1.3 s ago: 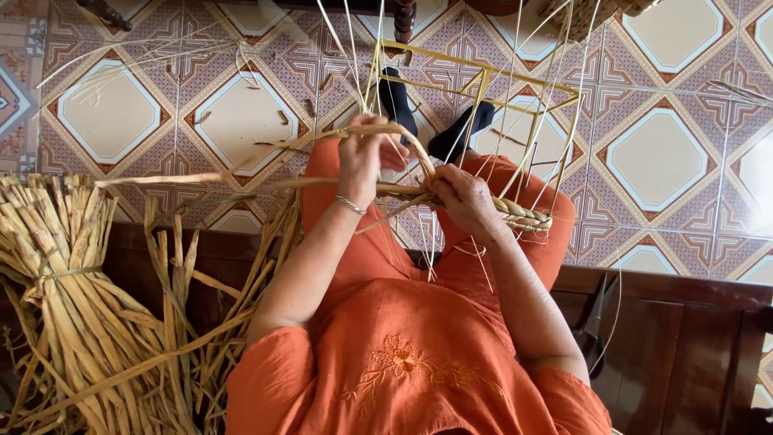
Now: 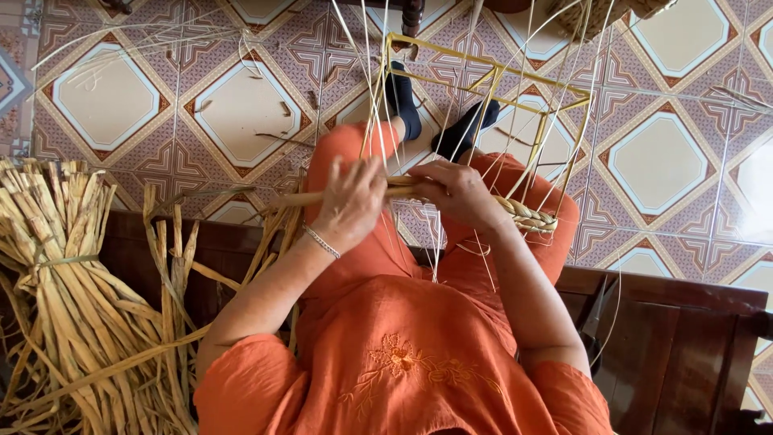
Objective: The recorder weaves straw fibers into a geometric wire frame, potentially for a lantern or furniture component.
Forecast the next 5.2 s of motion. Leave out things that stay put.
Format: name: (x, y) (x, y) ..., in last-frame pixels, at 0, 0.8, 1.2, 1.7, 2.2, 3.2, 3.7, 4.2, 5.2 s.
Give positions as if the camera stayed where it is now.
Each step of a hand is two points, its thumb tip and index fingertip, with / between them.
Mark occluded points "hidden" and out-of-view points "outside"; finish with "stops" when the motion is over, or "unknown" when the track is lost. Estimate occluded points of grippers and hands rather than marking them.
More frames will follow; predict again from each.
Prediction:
yellow wire frame with woven straw edge: (483, 135) (483, 136) (484, 136) (481, 131) (479, 140) (481, 136) (479, 139) (481, 143) (474, 170)
thick tan straw strand: (332, 195) (358, 101) (369, 178) (324, 196) (321, 193) (335, 153) (295, 94) (343, 201) (330, 224)
thin white binding strip: (366, 66) (307, 113) (351, 83) (370, 69) (370, 69) (366, 58) (373, 73) (407, 96) outside
left hand: (380, 197)/(378, 188) (389, 171)/(398, 175) (383, 191)/(381, 146) (380, 195)/(367, 192) (378, 229)/(370, 216) (387, 158)/(378, 163) (361, 135)/(368, 138) (411, 107)/(416, 99) outside
right hand: (419, 184)/(412, 171) (418, 173)/(417, 166) (406, 182)/(408, 174) (413, 171)/(423, 175) (410, 175)/(399, 170) (411, 173)/(410, 171) (411, 174)/(406, 168) (394, 181)/(395, 176) outside

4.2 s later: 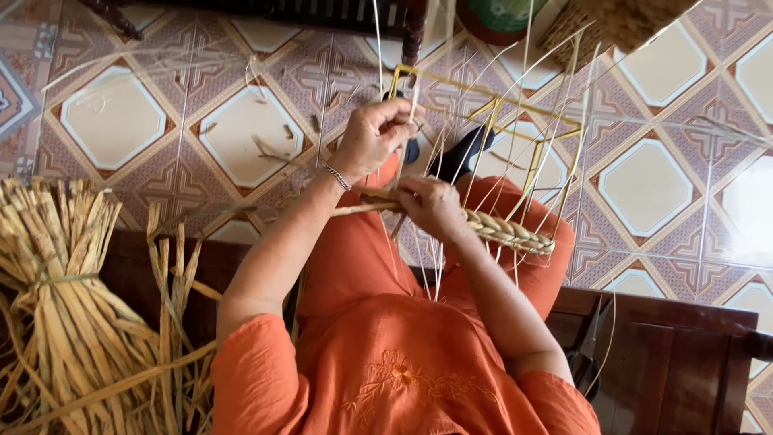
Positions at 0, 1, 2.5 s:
yellow wire frame with woven straw edge: (481, 160) (475, 182) (475, 182)
thick tan straw strand: (350, 210) (339, 230) (339, 230)
thin white binding strip: (411, 115) (478, 8) (511, 17)
left hand: (415, 125)/(420, 118) outside outside
right hand: (397, 194)/(398, 189) outside outside

